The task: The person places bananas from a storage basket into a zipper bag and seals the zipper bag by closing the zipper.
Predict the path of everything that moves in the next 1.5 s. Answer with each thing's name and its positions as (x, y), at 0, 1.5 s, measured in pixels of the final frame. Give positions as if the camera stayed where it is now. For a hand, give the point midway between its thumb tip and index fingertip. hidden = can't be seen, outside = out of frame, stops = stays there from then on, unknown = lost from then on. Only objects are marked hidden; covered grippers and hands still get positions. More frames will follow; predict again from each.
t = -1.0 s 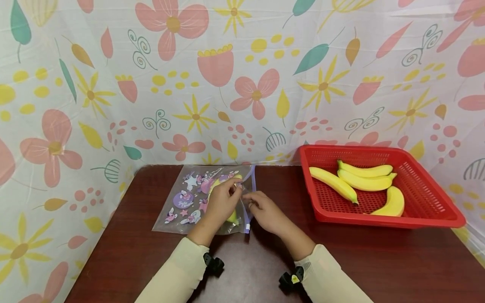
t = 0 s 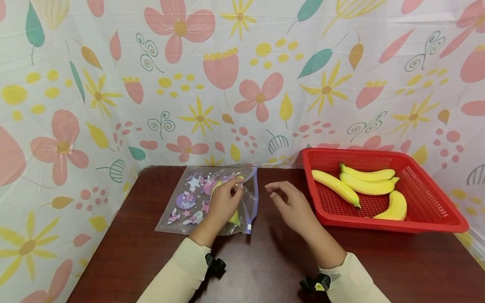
right hand: (277, 191) (336, 188)

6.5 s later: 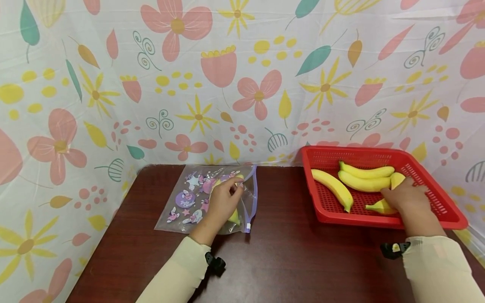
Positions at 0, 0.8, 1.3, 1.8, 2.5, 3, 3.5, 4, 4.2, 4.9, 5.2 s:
yellow banana: (391, 198) (390, 181) (388, 176) (381, 173) (371, 170) (364, 171) (352, 174) (346, 176) (344, 175) (326, 175) (317, 176)
right hand: (405, 188) (402, 176) (399, 169) (390, 167) (384, 163) (379, 161) (367, 164) (358, 164) (356, 163) (333, 165) (324, 165)

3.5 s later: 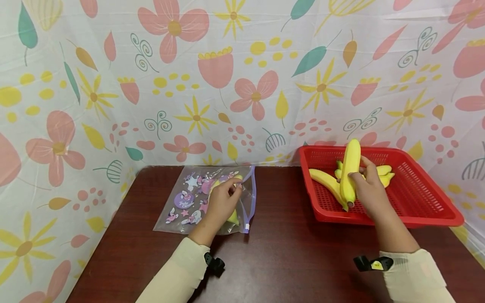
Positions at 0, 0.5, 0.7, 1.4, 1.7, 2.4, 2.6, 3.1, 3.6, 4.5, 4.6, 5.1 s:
yellow banana: (349, 173) (343, 174) (341, 174) (323, 174) (314, 175) (297, 181) (290, 183) (277, 187) (268, 194) (254, 206) (253, 205) (249, 204)
right hand: (364, 163) (355, 163) (353, 162) (330, 164) (321, 164) (303, 171) (297, 173) (284, 178) (273, 188) (262, 197) stops

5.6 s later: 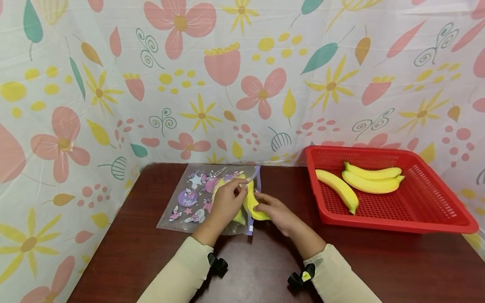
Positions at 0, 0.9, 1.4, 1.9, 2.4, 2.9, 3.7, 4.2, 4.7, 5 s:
yellow banana: (252, 204) (244, 208) (241, 210) (238, 210) (231, 206) (227, 203) stops
right hand: (262, 200) (258, 203) (257, 206) (257, 208) (254, 211) (256, 210) (264, 199) (272, 189) (282, 182) (288, 177)

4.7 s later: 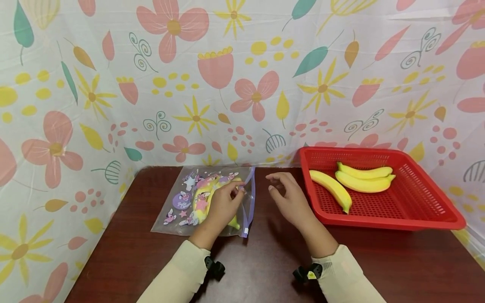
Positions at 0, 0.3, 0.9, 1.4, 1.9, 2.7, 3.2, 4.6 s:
right hand: (276, 183) (283, 177) (295, 170) (307, 168) (320, 165) (331, 177) (333, 183) (340, 197)

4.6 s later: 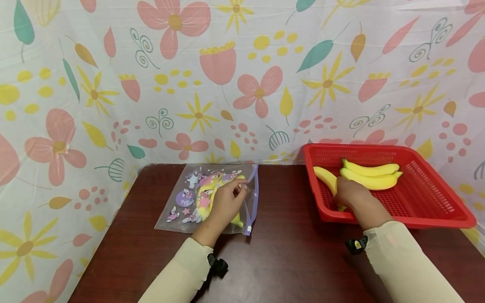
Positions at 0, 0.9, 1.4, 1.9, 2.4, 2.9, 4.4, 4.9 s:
yellow banana: (333, 184) (334, 186) (334, 187) (333, 182) (332, 178) (333, 173) (326, 162) (315, 159)

